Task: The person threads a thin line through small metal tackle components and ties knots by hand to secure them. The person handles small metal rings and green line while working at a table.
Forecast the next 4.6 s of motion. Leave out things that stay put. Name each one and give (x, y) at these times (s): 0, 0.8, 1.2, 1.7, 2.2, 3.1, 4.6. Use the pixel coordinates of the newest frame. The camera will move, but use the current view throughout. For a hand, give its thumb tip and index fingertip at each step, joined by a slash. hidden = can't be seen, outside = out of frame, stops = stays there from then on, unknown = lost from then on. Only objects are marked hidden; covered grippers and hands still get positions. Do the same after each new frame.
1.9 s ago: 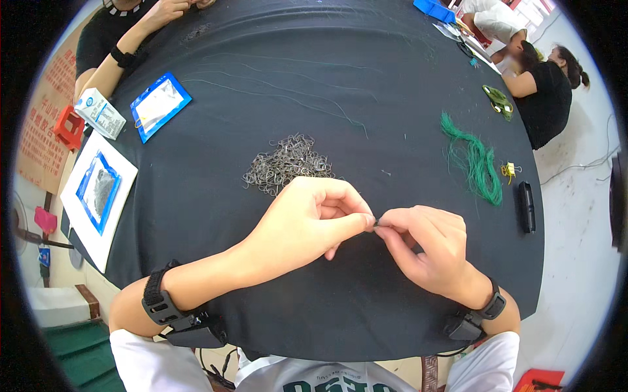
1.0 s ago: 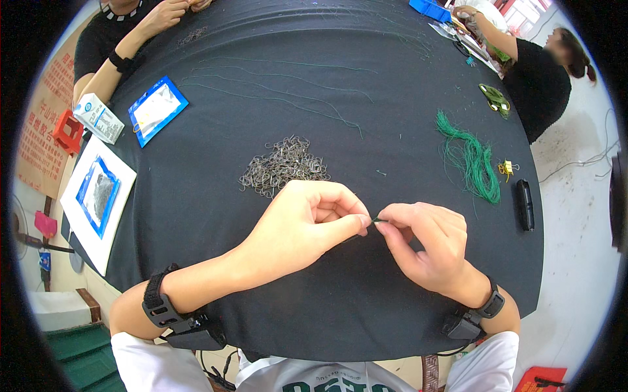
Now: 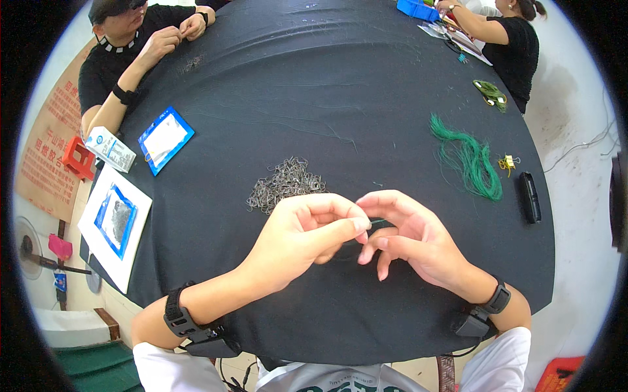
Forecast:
strand of thin green line: (377, 221) (384, 224) (381, 219) (379, 240) (380, 242) (373, 223) (368, 230)
left hand: (359, 218)/(362, 221) (365, 219)/(368, 233) (356, 220)/(364, 223) (364, 237)/(366, 244) (369, 236)/(373, 241) (351, 228)/(356, 221) (358, 222)/(363, 217)
right hand: (379, 238)/(362, 200) (362, 256)/(352, 256) (367, 245)/(360, 247) (376, 232)/(357, 205) (363, 256)/(351, 254) (388, 222)/(373, 210) (377, 233)/(368, 232)

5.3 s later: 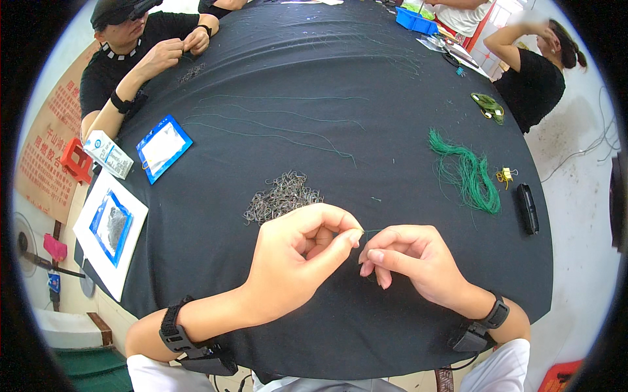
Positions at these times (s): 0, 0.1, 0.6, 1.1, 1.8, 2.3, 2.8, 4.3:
right hand: (375, 253)/(362, 254) (374, 256)/(361, 257) (367, 257)/(364, 252) (369, 254)/(356, 250) (367, 251)/(357, 259) (363, 260)/(362, 257) (372, 274)/(363, 261) (382, 266)/(378, 254)

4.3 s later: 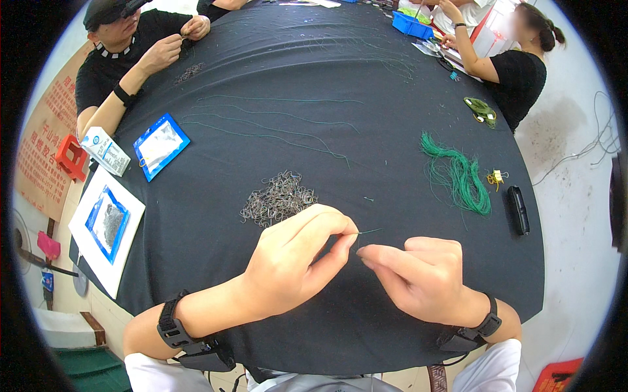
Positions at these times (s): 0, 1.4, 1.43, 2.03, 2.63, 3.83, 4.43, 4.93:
strand of thin green line: (367, 232) (382, 260) (385, 261) (371, 248) (372, 251) (371, 255) (377, 259) (385, 279)
small metal hook: hidden (372, 252) (372, 251) (365, 243) (364, 242) (369, 252) (374, 263) (379, 271)
left hand: (345, 236)/(350, 231) (357, 260)/(360, 251) (357, 258)/(360, 250) (349, 246)/(353, 240) (351, 244)/(356, 237) (353, 251)/(360, 246) (357, 262)/(367, 254) (360, 271)/(370, 263)
right hand: (375, 263)/(371, 251) (377, 245)/(369, 237) (378, 246)/(369, 238) (372, 267)/(360, 254) (383, 282)/(366, 260) (371, 275)/(362, 265) (402, 274)/(391, 250) (385, 249)/(383, 238)

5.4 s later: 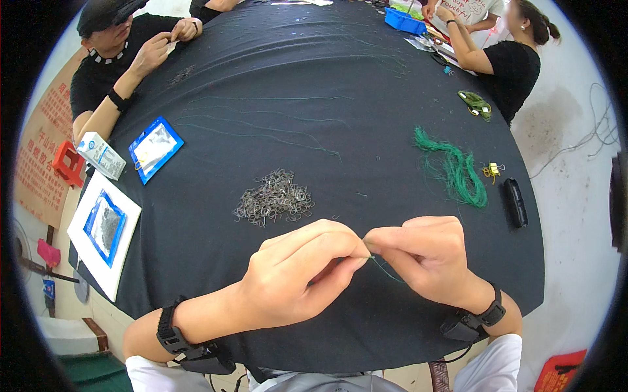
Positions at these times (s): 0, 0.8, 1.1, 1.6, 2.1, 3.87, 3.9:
strand of thin green line: (380, 266) (380, 250) (376, 257) (376, 268) (382, 265) (381, 256) (381, 256)
left hand: (355, 259)/(361, 252) (349, 245)/(357, 240) (350, 262)/(361, 256) (347, 265)/(359, 258) (341, 277)/(352, 253) (344, 257)/(355, 250) (345, 255)/(355, 248)
right hand: (374, 247)/(371, 237) (390, 287)/(369, 259) (404, 263)/(391, 234) (371, 260)/(365, 250) (385, 288)/(373, 271) (399, 299)/(384, 275) (398, 299)/(383, 275)

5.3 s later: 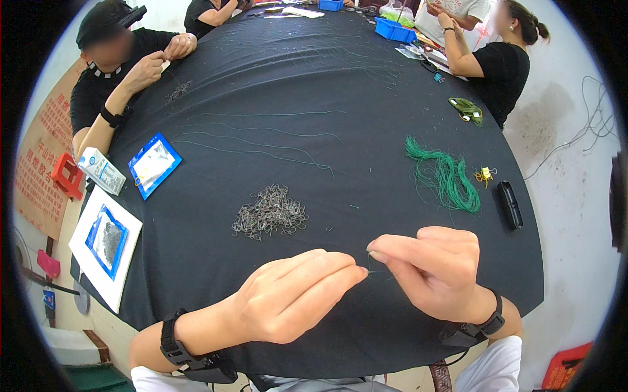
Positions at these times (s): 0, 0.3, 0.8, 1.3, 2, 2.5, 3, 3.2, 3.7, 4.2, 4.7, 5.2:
strand of thin green line: (372, 269) (371, 272) (366, 285) (365, 269) (369, 289) (353, 279) (358, 258) (355, 262) (358, 244) (351, 252) stops
small metal hook: hidden hidden hidden hidden hidden hidden hidden hidden (367, 234) (355, 248) hidden hidden
left hand: (346, 279)/(355, 268) (342, 275)/(353, 267) (342, 283)/(352, 277) (334, 271)/(345, 262) (338, 288)/(352, 284) (339, 271)/(346, 266) (338, 255)/(342, 254) (340, 257)/(345, 252) (349, 257)/(356, 253) (332, 248)/(347, 224) (344, 259)/(347, 251) (338, 238)/(335, 234)
right hand: (383, 253)/(378, 244) (386, 261)/(381, 251) (365, 276)/(355, 267) (365, 292)/(359, 285) (365, 277)/(357, 269) (352, 269)/(337, 270) (380, 235)/(364, 242) (365, 261)/(355, 261) (381, 232)/(367, 236) (370, 247)/(359, 248) (363, 253)/(354, 249) (377, 232)/(370, 233)

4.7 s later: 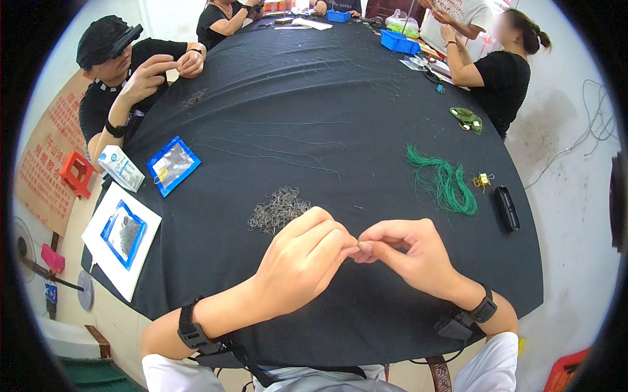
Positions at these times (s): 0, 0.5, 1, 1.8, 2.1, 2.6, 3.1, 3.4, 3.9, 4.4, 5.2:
strand of thin green line: (357, 249) (357, 246) (389, 198) (394, 176) (372, 222) (360, 246) (390, 216) (391, 208) (392, 210) (395, 213) (404, 203)
left hand: (348, 252)/(350, 244) (342, 234)/(340, 231) (337, 224)/(336, 224) (326, 216)/(326, 214) (333, 234)/(339, 227) (340, 245)/(345, 237) (345, 249)/(346, 244) (345, 251)/(348, 243) (343, 249)/(346, 245) (342, 250)/(347, 243) (338, 244)/(341, 232)
right hand: (364, 247)/(356, 244) (377, 230)/(371, 231) (483, 137)/(469, 143) (525, 128)/(512, 116) (456, 152)/(445, 130) (373, 248)/(369, 249) (365, 254)/(361, 255) (376, 249)/(369, 248) (375, 254)/(361, 249) (375, 254)/(360, 247) (363, 251)/(357, 246)

